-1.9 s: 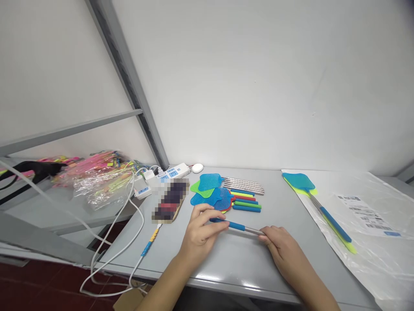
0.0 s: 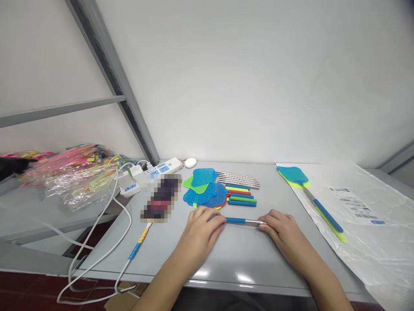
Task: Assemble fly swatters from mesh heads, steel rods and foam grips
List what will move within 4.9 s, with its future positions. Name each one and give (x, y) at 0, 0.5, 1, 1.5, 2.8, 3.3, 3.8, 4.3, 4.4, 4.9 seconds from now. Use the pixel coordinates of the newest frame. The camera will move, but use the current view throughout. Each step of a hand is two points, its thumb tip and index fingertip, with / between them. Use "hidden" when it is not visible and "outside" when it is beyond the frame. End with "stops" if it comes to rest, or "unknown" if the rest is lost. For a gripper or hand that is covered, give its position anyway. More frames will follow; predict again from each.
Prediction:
steel rod with blue foam grip: (241, 221) (236, 221) (236, 221) (236, 221) (236, 221) (226, 220) (224, 220) (224, 221) (224, 221) (234, 217)
blue mesh swatter head: (204, 177) (204, 177) (204, 177) (204, 177) (204, 177) (204, 177) (201, 177) (211, 172) (219, 174) (278, 206)
left hand: (222, 225)/(229, 223) (206, 220)/(213, 207) (189, 239)/(200, 227) (188, 233)/(195, 222) (229, 225)/(232, 224) (221, 221)/(226, 221) (222, 223)/(226, 223) (222, 223)/(226, 223) (222, 222)/(227, 223) (226, 222)/(232, 221)
right hand: (261, 223)/(258, 226) (272, 226)/(273, 213) (272, 228)/(272, 214) (272, 228)/(273, 215) (270, 228)/(269, 215) (220, 177)/(218, 175) (216, 176)/(217, 176) (221, 172)/(221, 172) (228, 170)/(228, 171) (286, 208)/(290, 201)

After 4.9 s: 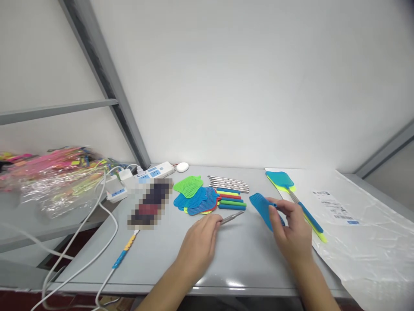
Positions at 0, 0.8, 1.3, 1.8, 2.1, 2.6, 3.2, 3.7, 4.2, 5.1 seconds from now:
steel rod with blue foam grip: (224, 221) (238, 228) (234, 227) (233, 226) (234, 227) (234, 227) (236, 229) (234, 228) (244, 238) (232, 249)
blue mesh swatter head: (265, 209) (253, 226) (252, 226) (265, 212) (262, 212) (268, 211) (269, 212) (268, 213) (274, 207) (254, 191)
left hand: (217, 226)/(222, 226) (228, 234)/(233, 224) (229, 233)/(232, 223) (227, 233)/(234, 221) (227, 233)/(234, 221) (227, 233)/(234, 220) (230, 234)/(235, 222) (229, 235)/(234, 222) (240, 243)/(244, 250) (245, 204)/(246, 219)
right hand: (272, 211)/(276, 205) (257, 228)/(252, 225) (254, 228)/(250, 229) (263, 229)/(253, 214) (258, 227)/(247, 213) (264, 226)/(251, 214) (264, 225)/(252, 213) (261, 225)/(249, 215) (268, 227)/(252, 216) (273, 219)/(272, 209)

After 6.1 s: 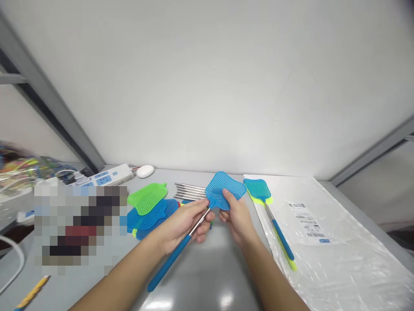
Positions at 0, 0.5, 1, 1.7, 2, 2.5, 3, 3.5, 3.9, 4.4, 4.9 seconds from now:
steel rod with blue foam grip: (185, 241) (191, 205) (183, 207) (183, 211) (195, 217) (182, 260) (181, 260) (180, 254) (181, 254) (182, 247) (182, 243)
blue mesh swatter head: (224, 190) (242, 186) (235, 190) (243, 190) (233, 194) (225, 197) (219, 197) (220, 195) (226, 193) (226, 188) (235, 183)
left hand: (212, 201)/(213, 209) (176, 202)/(183, 210) unknown
right hand: (225, 189)/(229, 199) (239, 185)/(243, 200) (229, 190)/(231, 204) (232, 192)/(235, 208) (225, 198)/(230, 211) (221, 200)/(225, 213) (216, 197)/(220, 215) (218, 195)/(220, 212) (224, 193)/(228, 209) (203, 202)/(208, 217) (213, 196)/(210, 208)

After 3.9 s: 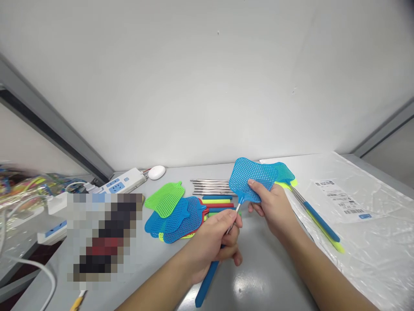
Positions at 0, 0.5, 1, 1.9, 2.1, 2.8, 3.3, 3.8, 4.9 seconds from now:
steel rod with blue foam grip: (218, 254) (217, 246) (217, 242) (220, 222) (232, 210) (244, 214) (240, 209) (232, 203) (255, 196)
blue mesh swatter head: (252, 180) (252, 174) (261, 167) (271, 148) (284, 143) (325, 133) (324, 129) (319, 119) (406, 120)
left hand: (235, 212)/(240, 227) (232, 212)/(237, 227) (232, 207)/(235, 224) (229, 205)/(232, 223) (232, 207)/(233, 226) (242, 217)/(237, 235) (237, 211)/(231, 230) (229, 208)/(225, 227) (220, 216)/(210, 233)
right hand: (250, 180)/(258, 197) (229, 194)/(237, 209) (240, 185)/(237, 199) (233, 193)/(231, 206) (245, 184)/(240, 195) (285, 163)/(278, 172) (274, 167)/(267, 176) (235, 194)/(230, 202) (297, 167)/(289, 171)

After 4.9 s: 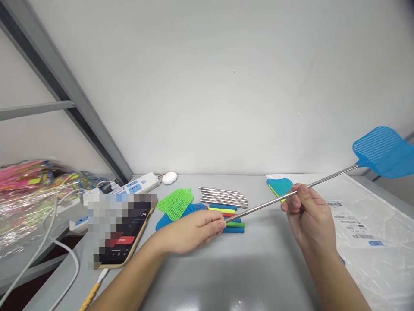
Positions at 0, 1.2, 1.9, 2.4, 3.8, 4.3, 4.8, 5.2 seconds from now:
steel rod with blue foam grip: (259, 207) (305, 231) (271, 222) (263, 225) (268, 233) (261, 234) (227, 231) (224, 231)
blue mesh swatter head: (387, 153) outside outside outside (385, 218) (409, 234) (356, 231) (351, 233)
left hand: (226, 222)/(216, 237) (225, 239)/(220, 250) (176, 227)/(177, 225) (133, 207)/(127, 193) (185, 237)/(191, 245) (170, 224)/(175, 236) (115, 221)/(130, 224) (108, 222)/(124, 225)
right hand: (298, 184)/(291, 187) (286, 225)/(273, 226) (305, 214)/(292, 217) (295, 222)/(284, 222) (274, 227)/(266, 231) (278, 225)/(266, 227) (318, 226)/(308, 226) (324, 227)/(319, 227)

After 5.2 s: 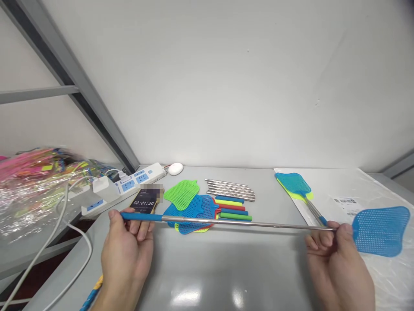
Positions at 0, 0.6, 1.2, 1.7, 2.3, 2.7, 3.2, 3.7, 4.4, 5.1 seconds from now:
steel rod with blue foam grip: (233, 222) (240, 221) (225, 224) (216, 228) (212, 231) (214, 237) (214, 236) (226, 244) (334, 220) (321, 223)
blue mesh swatter head: (380, 231) (363, 229) (309, 209) (310, 221) (299, 226) (291, 227) (285, 225) (310, 230) (309, 174) (291, 178)
left hand: (117, 208)/(133, 212) (172, 211)/(179, 218) (191, 222)/(183, 244) (175, 217)/(177, 238) (182, 224)/(177, 247) (198, 241)/(188, 253) (198, 245)/(199, 240) (211, 252)/(211, 251) (278, 243)/(274, 257) (270, 244)/(264, 261)
right hand: (340, 222)/(333, 223) (321, 221)/(309, 220) (291, 219)/(280, 217) (313, 223)/(303, 221) (298, 226)/(289, 225) (287, 226)/(281, 225) (281, 226)/(278, 224) (260, 238)/(251, 236) (328, 202)/(325, 205) (307, 205)/(312, 209)

